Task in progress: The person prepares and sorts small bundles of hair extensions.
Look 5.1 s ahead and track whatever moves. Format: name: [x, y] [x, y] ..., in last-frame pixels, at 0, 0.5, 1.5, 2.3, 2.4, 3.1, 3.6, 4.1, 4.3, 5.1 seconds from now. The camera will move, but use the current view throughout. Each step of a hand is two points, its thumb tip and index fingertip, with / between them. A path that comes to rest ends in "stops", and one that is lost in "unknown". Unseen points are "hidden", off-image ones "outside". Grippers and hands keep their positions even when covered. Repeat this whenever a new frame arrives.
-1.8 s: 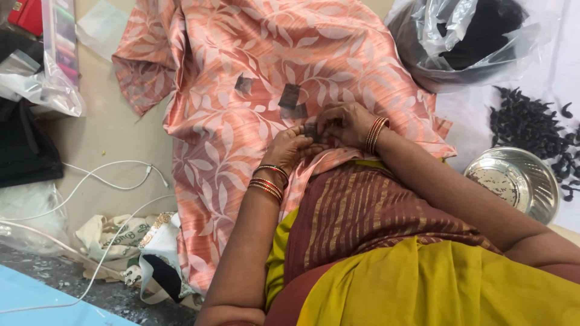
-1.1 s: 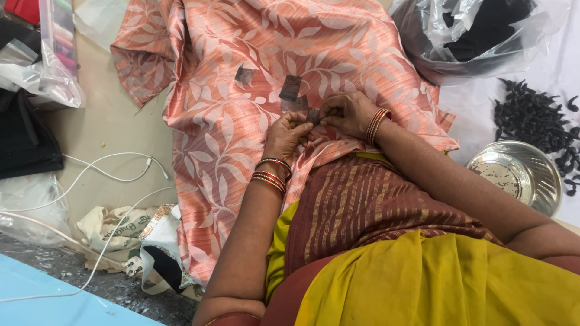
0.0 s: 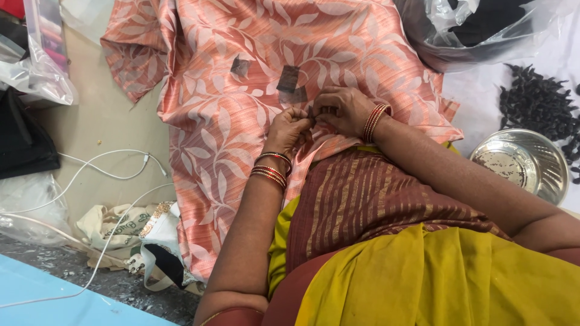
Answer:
left hand: [312, 120]/[307, 115] [315, 123]/[311, 116] [311, 114]/[309, 113] [311, 115]/[312, 114] [311, 116]/[311, 115] [310, 116]/[311, 114] [315, 112]/[319, 119] [311, 117]/[314, 117] stops

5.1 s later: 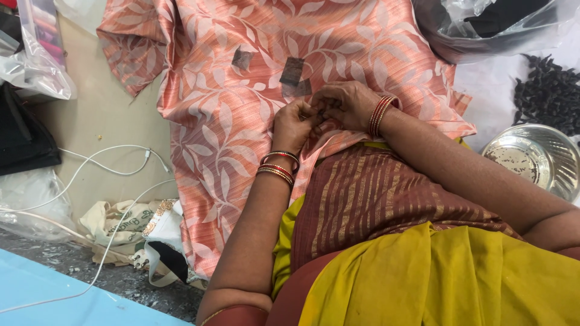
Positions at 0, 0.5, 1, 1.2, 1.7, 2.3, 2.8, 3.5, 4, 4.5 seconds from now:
small black mesh piece: [319, 110] [322, 112] [322, 114] [322, 114] [323, 118] [325, 116] [319, 121] stops
left hand: [318, 115]/[315, 114] [319, 114]/[313, 104] [320, 116]/[312, 103] [321, 118]/[313, 104] [319, 120]/[314, 104] [321, 119]/[314, 106] [319, 126]/[318, 107] stops
right hand: [330, 113]/[316, 102] [326, 109]/[321, 100] [324, 124]/[315, 106] [324, 119]/[313, 105] [325, 122]/[307, 106] [327, 124]/[306, 108] [322, 119]/[308, 109] [319, 123]/[308, 116] [323, 129]/[305, 125] [318, 134]/[310, 128]

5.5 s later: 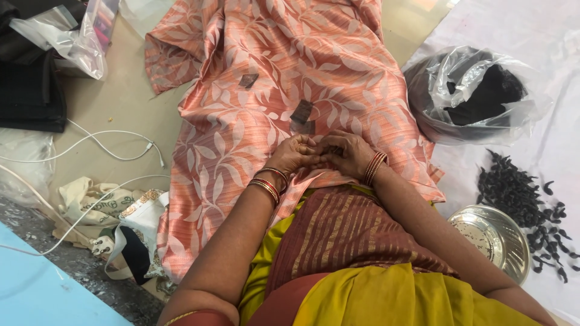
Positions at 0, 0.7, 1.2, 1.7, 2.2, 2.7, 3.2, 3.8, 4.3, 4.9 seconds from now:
small black mesh piece: [322, 156] [325, 154] [322, 148] [323, 151] [330, 150] [322, 142] [321, 152] [335, 150] [328, 143] [329, 149]
left hand: [318, 157]/[314, 144] [322, 157]/[321, 147] [322, 152]/[324, 156] [322, 153]/[319, 161] [328, 158]/[330, 154] [319, 141]/[322, 147] [320, 155]/[321, 161] [335, 170]/[332, 158] [324, 144]/[328, 147] [328, 151]/[328, 160]
right hand: [325, 156]/[321, 149] [329, 156]/[329, 152] [329, 155]/[320, 142] [324, 159]/[325, 153] [336, 155]/[337, 154] [329, 144]/[327, 129] [318, 173]/[307, 138] [336, 157]/[330, 138] [335, 143]/[335, 127] [329, 161]/[331, 154]

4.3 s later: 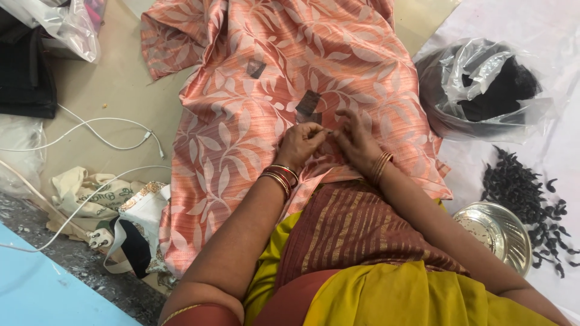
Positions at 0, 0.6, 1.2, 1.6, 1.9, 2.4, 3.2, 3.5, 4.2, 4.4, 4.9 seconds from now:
small black mesh piece: [330, 133] [330, 139] [333, 137] [336, 134] [336, 133] [330, 138] [336, 142] [335, 143] [332, 141] [339, 140] [339, 142]
left hand: [326, 134]/[329, 137] [328, 141]/[328, 150] [330, 140]/[331, 138] [331, 138]/[333, 135] [332, 140]/[335, 132] [330, 133]/[332, 135] [335, 145]/[335, 147] [332, 144]/[332, 151] [329, 148]/[339, 144] [335, 143]/[337, 141] [337, 144]/[334, 146]
right hand: [337, 133]/[337, 116] [329, 151]/[331, 144] [338, 144]/[338, 145] [340, 141]/[343, 149] [340, 135]/[341, 141] [331, 141]/[332, 153] [337, 146]/[341, 138] [340, 147]/[341, 138] [332, 151]/[332, 137] [344, 142]/[343, 144] [343, 140]/[344, 150]

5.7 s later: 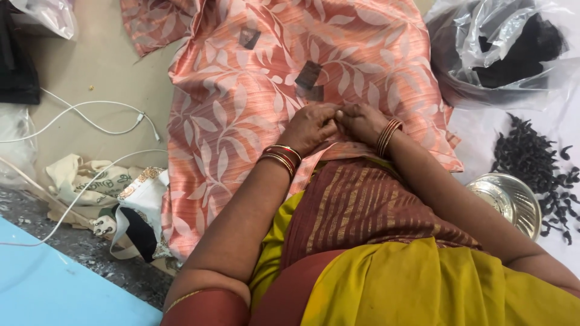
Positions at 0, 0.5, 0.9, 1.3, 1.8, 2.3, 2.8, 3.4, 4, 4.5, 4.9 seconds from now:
small black mesh piece: [338, 110] [330, 110] [332, 112] [341, 117] [325, 111] [338, 115] [329, 114] [335, 116] [318, 105] [332, 115] [324, 120]
left hand: [338, 125]/[337, 121] [328, 106]/[322, 120] [331, 116]/[335, 119] [340, 124]/[333, 123] [323, 107]/[328, 115] [339, 116]/[330, 125] [325, 108]/[322, 122] [339, 116]/[338, 113] [321, 103]/[314, 121] [339, 120]/[340, 110] [329, 127]/[326, 122]
right hand: [339, 115]/[342, 121] [333, 125]/[330, 102] [334, 122]/[335, 113] [342, 113]/[343, 124] [328, 128]/[324, 109] [343, 124]/[337, 124] [338, 126]/[329, 109] [330, 117]/[327, 128] [329, 127]/[320, 105] [333, 123]/[335, 127] [323, 130]/[325, 133]

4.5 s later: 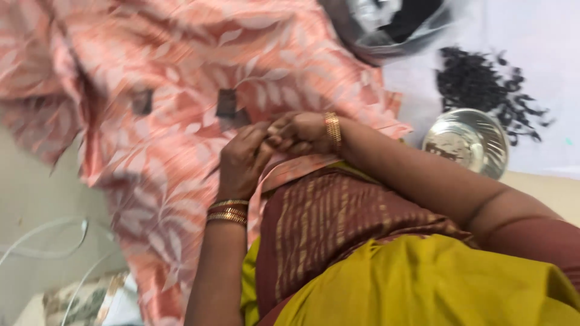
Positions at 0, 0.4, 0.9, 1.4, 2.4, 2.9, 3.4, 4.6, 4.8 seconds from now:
small black mesh piece: [268, 135] [266, 139] [264, 129] [375, 83] hidden hidden hidden hidden hidden
left hand: [273, 142]/[270, 130] [271, 146]/[266, 143] [267, 145]/[261, 137] [270, 141]/[261, 137] [269, 155]/[274, 148] [278, 170]/[280, 161] [287, 171]/[283, 166] [285, 159]/[289, 158] [284, 156]/[288, 155]
right hand: [276, 139]/[278, 141] [271, 146]/[274, 149] [269, 142]/[267, 134] [364, 91]/[365, 82] [434, 112]/[433, 106] [289, 104]/[284, 98] [245, 125]/[222, 105] [425, 27]/[420, 22] [388, 55]/[381, 19]

